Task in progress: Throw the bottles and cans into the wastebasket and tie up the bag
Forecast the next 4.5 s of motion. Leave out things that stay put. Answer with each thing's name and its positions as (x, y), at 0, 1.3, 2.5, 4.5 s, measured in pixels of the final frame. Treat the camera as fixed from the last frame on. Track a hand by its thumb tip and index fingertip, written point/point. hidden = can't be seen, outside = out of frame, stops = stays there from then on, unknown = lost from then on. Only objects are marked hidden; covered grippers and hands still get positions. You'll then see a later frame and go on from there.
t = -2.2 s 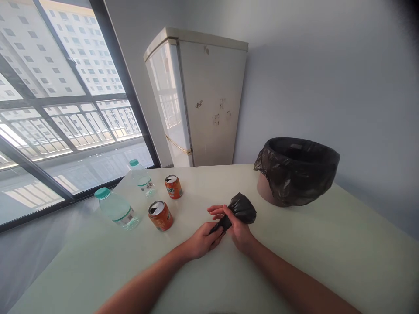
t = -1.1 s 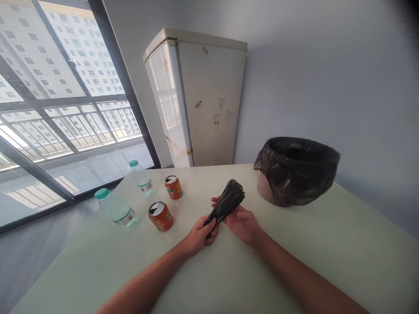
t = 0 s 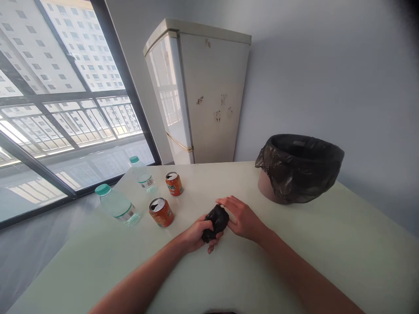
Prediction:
folded black plastic bag: (215, 222) (217, 208) (218, 208) hidden
left hand: (214, 230)/(219, 227) (206, 202)/(206, 210) (205, 202)/(206, 208) (213, 209)/(207, 226)
right hand: (225, 215)/(214, 203) (222, 198)/(223, 205) (224, 200)/(227, 207) unknown

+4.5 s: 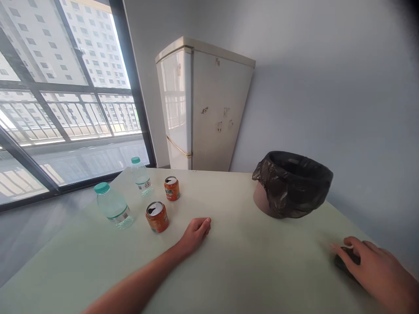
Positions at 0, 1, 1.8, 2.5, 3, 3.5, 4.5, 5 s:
brown plastic wastebasket: (288, 188) (247, 191) (209, 198) (208, 195) stops
black bin liner bag: (293, 182) (249, 180) (203, 182) (194, 189) stops
clear bottle with teal cap: (115, 207) (115, 207) (115, 207) (113, 209) (198, 117) (208, 170) (208, 172) (208, 174)
left hand: (211, 217)/(204, 234) (218, 271)/(198, 260) (212, 263)/(196, 255) unknown

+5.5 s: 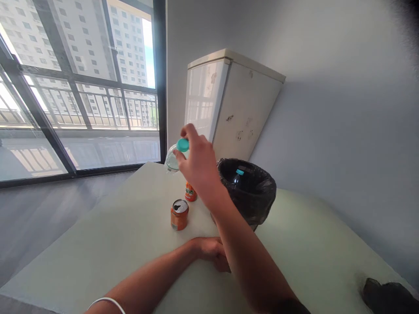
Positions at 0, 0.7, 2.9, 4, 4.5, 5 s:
clear bottle with teal cap: (176, 157) (270, 170) (251, 185) stops
orange soda can: (179, 215) (179, 215) hidden (233, 176) (239, 185) (238, 185)
left hand: (234, 263)/(226, 264) (240, 253)/(218, 253) (233, 271)/(217, 260) (242, 268)/(219, 260) stops
right hand: (179, 150)/(178, 137) (281, 152)/(286, 148) unknown

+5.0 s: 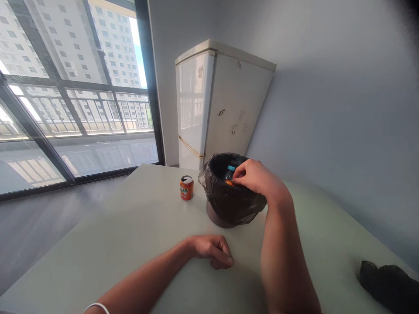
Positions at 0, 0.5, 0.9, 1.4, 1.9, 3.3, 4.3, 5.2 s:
orange soda can: (187, 188) (187, 188) (187, 188) (186, 184) (186, 184) (186, 185) (186, 186) (180, 178)
left hand: (235, 266)/(213, 257) (235, 265)/(213, 257) (231, 267)/(219, 263) (231, 266)/(218, 262) (231, 267)/(219, 260) (229, 267)/(220, 262) (230, 268)/(223, 265) (232, 266)/(217, 261)
right hand: (235, 182)/(235, 185) (215, 165)/(212, 171) (175, 194)/(174, 198) (182, 197)/(180, 194) (182, 195)/(183, 193) (183, 195)/(183, 192) (183, 195)/(184, 190) (181, 185)/(177, 188)

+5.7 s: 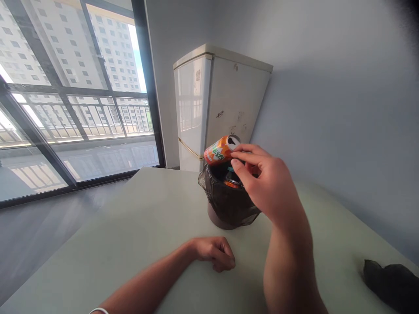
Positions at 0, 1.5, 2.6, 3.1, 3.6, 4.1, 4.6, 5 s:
black bin liner bag: (230, 193) (230, 193) (230, 193) (239, 193) (240, 190) (240, 182) (238, 177) (237, 176)
orange soda can: (221, 150) (240, 168) (260, 172) stops
left hand: (237, 268)/(216, 261) (237, 269)/(217, 263) (186, 165)/(184, 172) (201, 172)/(196, 175) (194, 150)/(193, 153) (190, 149)/(189, 151) (184, 152)/(186, 152) (182, 160)/(186, 156)
right hand: (235, 160)/(226, 157) (254, 165)/(255, 176) (267, 182)/(267, 182) (268, 189)/(264, 189) (260, 190)/(251, 184) (276, 162)/(273, 163) (278, 153)/(271, 150) (266, 150)/(264, 147)

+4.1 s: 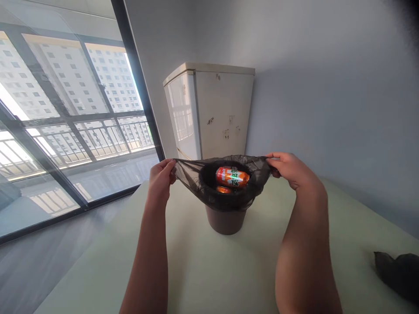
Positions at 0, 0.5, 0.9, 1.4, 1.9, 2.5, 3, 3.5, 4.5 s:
black bin liner bag: (225, 188) (223, 182) (223, 181) (222, 175) (226, 168) (225, 170) (225, 174) (223, 173) (221, 168)
left hand: (178, 161)/(179, 163) (174, 164)/(177, 164) (174, 171)/(178, 168) (176, 167)/(178, 156) (160, 163)/(161, 159) (166, 163)/(161, 158) (183, 193)/(182, 186) (202, 172)/(202, 165) (181, 157)/(176, 160)
right hand: (264, 162)/(262, 163) (262, 153)/(256, 151) (250, 152)/(249, 150) (253, 149)/(251, 141) (280, 149)/(280, 143) (276, 155)/(274, 148) (268, 171)/(271, 166) (251, 172)/(246, 159) (257, 138)/(239, 137)

